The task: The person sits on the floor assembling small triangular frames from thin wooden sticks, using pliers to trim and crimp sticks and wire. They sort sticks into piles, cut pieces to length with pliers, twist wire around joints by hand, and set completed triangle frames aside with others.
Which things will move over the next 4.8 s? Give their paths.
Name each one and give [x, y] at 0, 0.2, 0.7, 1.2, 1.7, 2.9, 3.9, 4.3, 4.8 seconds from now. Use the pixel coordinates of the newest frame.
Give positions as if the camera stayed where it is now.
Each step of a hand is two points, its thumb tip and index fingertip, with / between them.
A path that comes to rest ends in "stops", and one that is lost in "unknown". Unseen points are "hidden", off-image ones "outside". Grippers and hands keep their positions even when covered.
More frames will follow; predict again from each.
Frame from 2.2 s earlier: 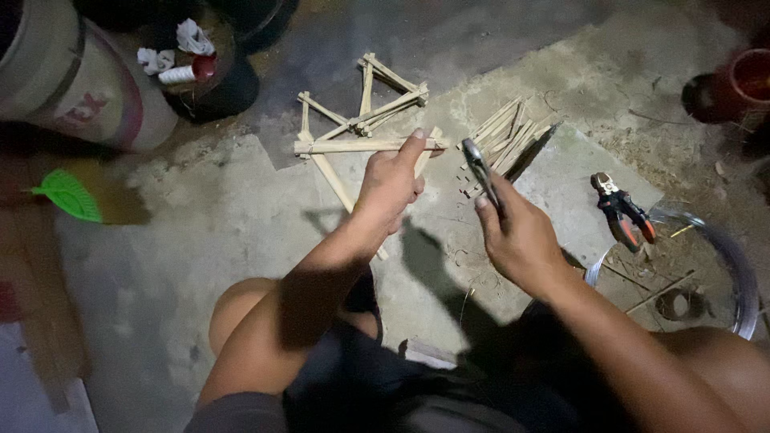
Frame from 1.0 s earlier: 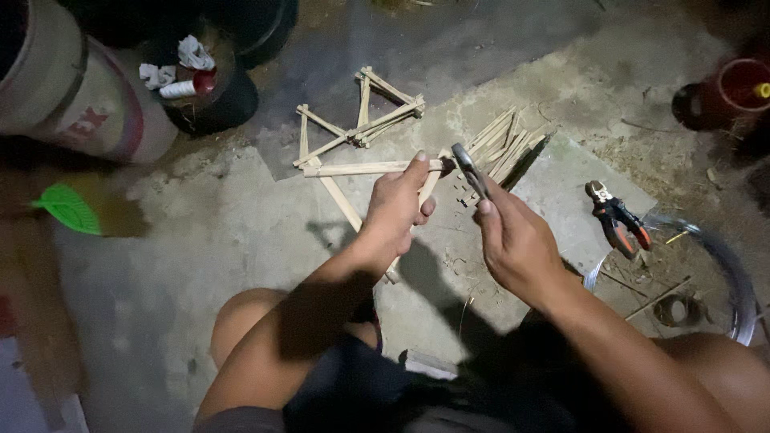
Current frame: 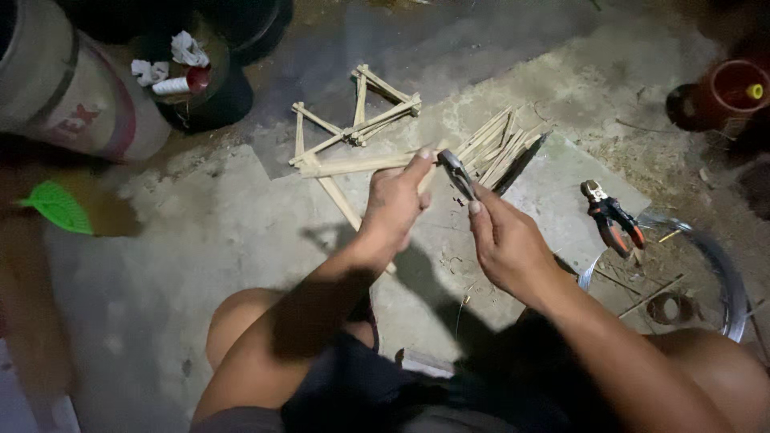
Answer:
triangular stick frame: [371, 196] [370, 192] [389, 191] [430, 212] [483, 144] [458, 166] [324, 145] [320, 149] [319, 177]
grey slip-joint pliers: [458, 177] [505, 177] [525, 139] [538, 146] [601, 163] [569, 170] [632, 229] [632, 242] [589, 224]
triangular stick frame: [312, 132] [312, 132] [312, 132] [312, 132] [312, 132] [312, 132] [312, 132] [312, 132] [313, 165]
left hand: [422, 153]/[436, 162] [426, 147]/[441, 170] [449, 177]/[459, 198] [461, 268]/[435, 258] [424, 157]/[422, 144] [437, 199]/[432, 178] [318, 159]/[308, 159] [341, 177]/[336, 168] [341, 202]/[331, 195]
right hand: [475, 209]/[470, 186] [515, 211]/[497, 185] [500, 178]/[500, 162] [489, 178]/[507, 161] [555, 154]/[567, 151] [534, 172]/[530, 171] [605, 233]/[593, 236] [601, 242]/[587, 247] [572, 228]/[560, 237]

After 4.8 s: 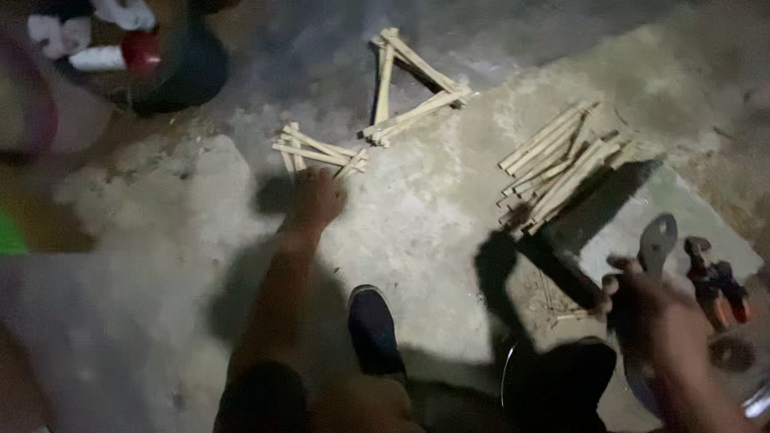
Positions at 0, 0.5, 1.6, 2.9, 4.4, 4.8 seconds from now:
grey slip-joint pliers: [653, 259] [691, 275] [659, 306] [664, 314] [654, 295] [660, 291]
pile of thin wooden sticks: [563, 166] [563, 166] [573, 172] [520, 171] [516, 179] [523, 178]
left hand: [342, 187]/[330, 178] [412, 130]/[415, 116] [526, 189]/[494, 134] [529, 190]/[530, 184] [459, 213]/[435, 193] [507, 207]/[471, 148]
right hand: [633, 262]/[611, 264] [662, 291]/[640, 290] [627, 331]/[608, 318] [620, 342]/[603, 326] [619, 316]/[606, 306] [621, 313]/[609, 302]

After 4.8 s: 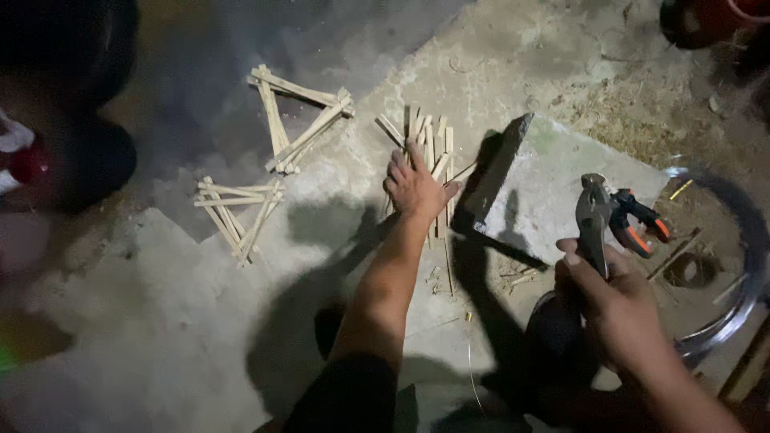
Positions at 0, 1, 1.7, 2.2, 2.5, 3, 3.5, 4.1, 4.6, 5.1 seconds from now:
grey slip-joint pliers: [592, 231] [552, 180] [556, 199] stops
pile of thin wooden sticks: [421, 166] [422, 236] [427, 240] stops
flat wooden stick: hidden hidden hidden [457, 229] [449, 238] [434, 244] [444, 227] [479, 222] [511, 233] [509, 246]
short wooden stick: hidden hidden hidden hidden hidden hidden hidden [429, 309] [354, 238] [348, 250]
left hand: [458, 186]/[405, 142] [420, 231]/[404, 224] [450, 246]/[451, 238] [461, 251]/[473, 249] [456, 247]/[471, 244] [447, 256]/[456, 239] [466, 259]/[463, 241] [430, 245]/[436, 209] [364, 228]/[353, 210] [426, 226]/[405, 211]
right hand: [571, 261]/[562, 253] [540, 200]/[570, 163] [522, 214]/[531, 194] [472, 203]/[455, 197] [468, 220]/[443, 213] [443, 251]/[425, 245] [448, 247]/[433, 230] [494, 195]/[486, 200] [520, 225]/[518, 223] [516, 237]/[520, 237]

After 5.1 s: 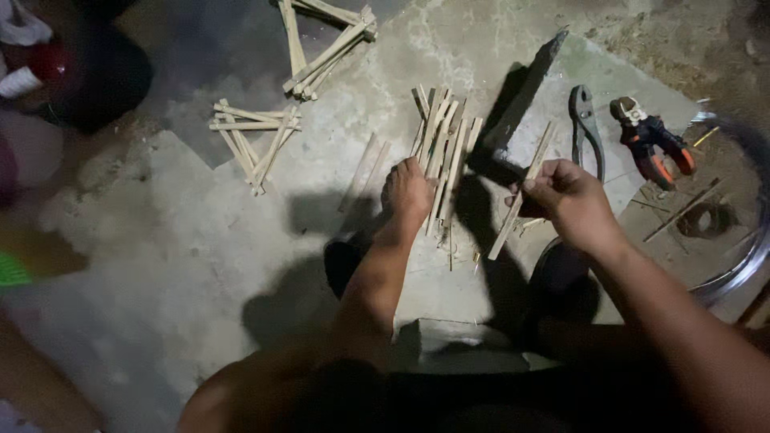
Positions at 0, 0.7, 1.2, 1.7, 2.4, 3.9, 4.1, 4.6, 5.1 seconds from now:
flat wooden stick: [522, 190] [510, 160] [528, 129] [498, 155] [492, 153] [556, 143] [574, 144] [578, 155] [557, 156]
flat wooden stick: hidden [482, 94] [512, 125] [483, 159] [480, 151] [547, 141] [565, 142] [568, 152] [548, 154]
short wooden stick: hidden [457, 151] [501, 180] [484, 178] [482, 168] [360, 171] [348, 147] [341, 169] [341, 169]
left hand: [436, 177]/[417, 161] [460, 159]/[464, 152] [483, 180]/[485, 178] [473, 170]/[471, 179] [472, 162]/[473, 157] [371, 163]/[362, 156] [365, 157]/[354, 150] [431, 185]/[420, 183] [421, 180]/[414, 170]
right hand: [530, 181]/[533, 182] [520, 143]/[519, 146] [532, 120]/[538, 100] [490, 151]/[494, 121] [491, 152]/[487, 129] [554, 134]/[553, 133] [577, 141]/[574, 134] [575, 149]/[571, 146] [559, 148]/[560, 142]

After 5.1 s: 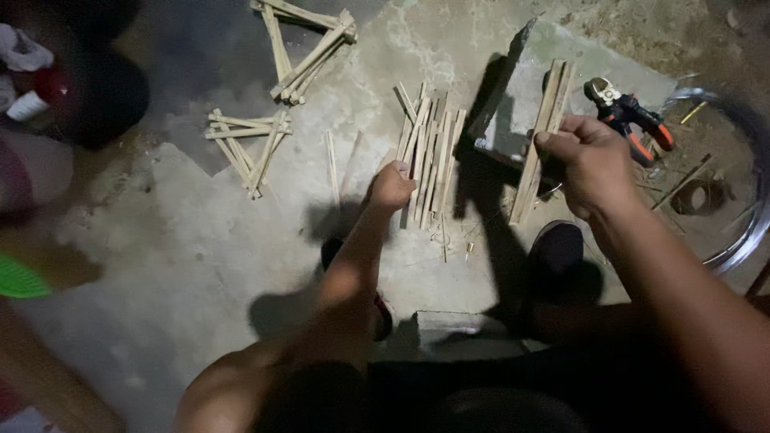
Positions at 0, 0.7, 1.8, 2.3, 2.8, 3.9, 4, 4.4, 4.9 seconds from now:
flat wooden stick: [544, 142] [524, 134] [513, 135] [513, 133] [513, 136] [554, 130] [551, 136] [543, 137] [526, 104]
flat wooden stick: [535, 141] [515, 131] [502, 133] [503, 132] [503, 135] [501, 104] [506, 105] [483, 115] [471, 65]
flat wooden stick: [407, 154] [509, 121] [555, 136] [548, 138] [550, 145] [533, 145] [542, 145] [556, 134] [556, 134]
left hand: [417, 177]/[410, 167] [476, 148]/[479, 147] [493, 132]/[510, 129] [492, 134]/[506, 128] [498, 144]/[505, 135] [499, 133]/[489, 126] [501, 132]/[493, 124] [485, 120]/[484, 111] [457, 90]/[465, 71]
right hand: [546, 134]/[546, 128] [523, 122]/[520, 119] [513, 125]/[511, 117] [510, 122]/[507, 111] [511, 126]/[510, 116] [558, 117]/[553, 124] [553, 120]/[548, 129] [544, 128]/[542, 118] [531, 86]/[525, 80]

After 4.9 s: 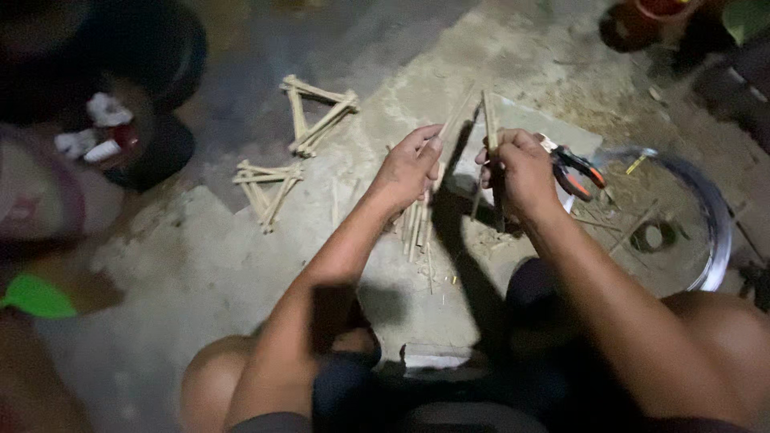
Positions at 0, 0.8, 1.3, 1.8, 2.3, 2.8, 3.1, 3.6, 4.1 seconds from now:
flat wooden stick: [493, 159] [455, 165] [468, 204] [456, 216] [446, 227] [441, 239] [438, 243] [437, 249] [436, 260]
flat wooden stick: [448, 130] [391, 214] [391, 241] [396, 233] [406, 211] stops
left hand: [437, 148]/[444, 135] [404, 251]/[410, 259] [406, 196]/[421, 188] [413, 181]/[418, 165] [416, 194]/[423, 194] [419, 199]/[424, 192] [420, 200]/[422, 197] [416, 203]/[418, 207] [414, 204]/[422, 210]
right hand: [496, 145]/[490, 141] [450, 194]/[453, 179] [461, 168]/[450, 174] [454, 188]/[447, 190] [439, 206]/[434, 208] [434, 208]/[427, 208] [430, 213]/[423, 211] [427, 216]/[420, 215] [425, 221]/[420, 221]

